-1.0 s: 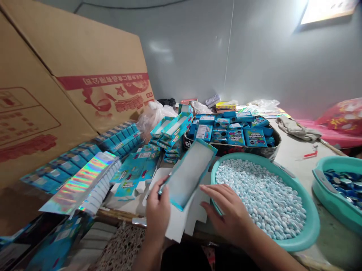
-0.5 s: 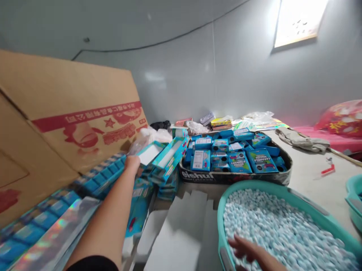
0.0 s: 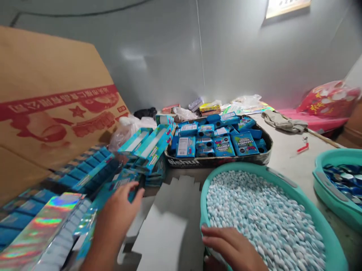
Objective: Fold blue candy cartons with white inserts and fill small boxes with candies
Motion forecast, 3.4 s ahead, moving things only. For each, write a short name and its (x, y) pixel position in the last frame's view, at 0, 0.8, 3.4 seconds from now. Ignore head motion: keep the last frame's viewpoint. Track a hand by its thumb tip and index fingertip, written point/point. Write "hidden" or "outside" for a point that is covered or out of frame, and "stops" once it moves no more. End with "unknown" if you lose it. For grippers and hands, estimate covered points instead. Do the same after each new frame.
blue foldable candy carton with white inside: (166, 226) (159, 252) hidden
left hand: (139, 187)/(134, 181) (140, 230)/(136, 223) outside

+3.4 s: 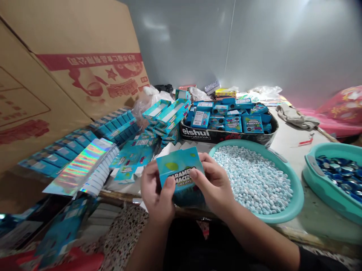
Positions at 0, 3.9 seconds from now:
blue foldable candy carton with white inside: (181, 175) (142, 178)
left hand: (169, 176)/(163, 160) (133, 220)/(135, 215)
right hand: (190, 172)/(191, 173) (146, 214)/(143, 207)

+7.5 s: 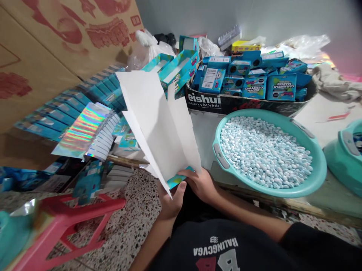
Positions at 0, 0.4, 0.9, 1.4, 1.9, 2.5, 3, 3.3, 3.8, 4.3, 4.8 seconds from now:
blue foldable candy carton with white inside: (161, 132) (160, 137) (166, 130) (145, 139) (157, 150) (175, 171) (172, 165) (174, 162) (181, 164) stops
right hand: (184, 176)/(177, 175) (182, 177)/(177, 176) (189, 179)/(184, 177) (184, 175)/(176, 170) (183, 182)/(182, 162) (173, 181)/(178, 182) (175, 173)/(177, 173) (177, 172)/(175, 166) (187, 180)/(185, 174) (190, 182)/(193, 181) (185, 184)/(191, 177)

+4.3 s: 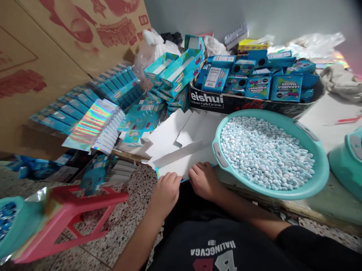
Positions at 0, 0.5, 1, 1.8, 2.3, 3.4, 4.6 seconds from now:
blue foldable candy carton with white inside: (184, 161) (184, 161) (185, 161) (168, 150) (180, 166) (177, 171) (182, 173)
left hand: (176, 184)/(180, 184) (178, 181)/(180, 181) (177, 180)/(179, 180) (160, 169)/(160, 162) (185, 173)/(182, 178) (182, 183)/(184, 184) (178, 185)/(181, 183)
right hand: (189, 179)/(192, 178) (184, 181)/(190, 174) (184, 180)/(189, 176) (179, 177)/(182, 178) (196, 176)/(186, 167) (196, 178)/(195, 182) (194, 183)/(196, 182)

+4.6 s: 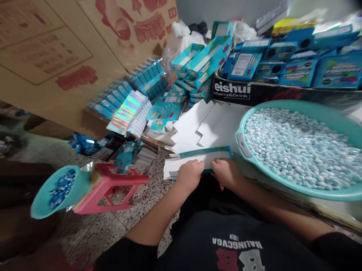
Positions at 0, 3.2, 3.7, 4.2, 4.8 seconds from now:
blue foldable candy carton with white inside: (201, 160) hidden hidden (300, 256) (285, 245)

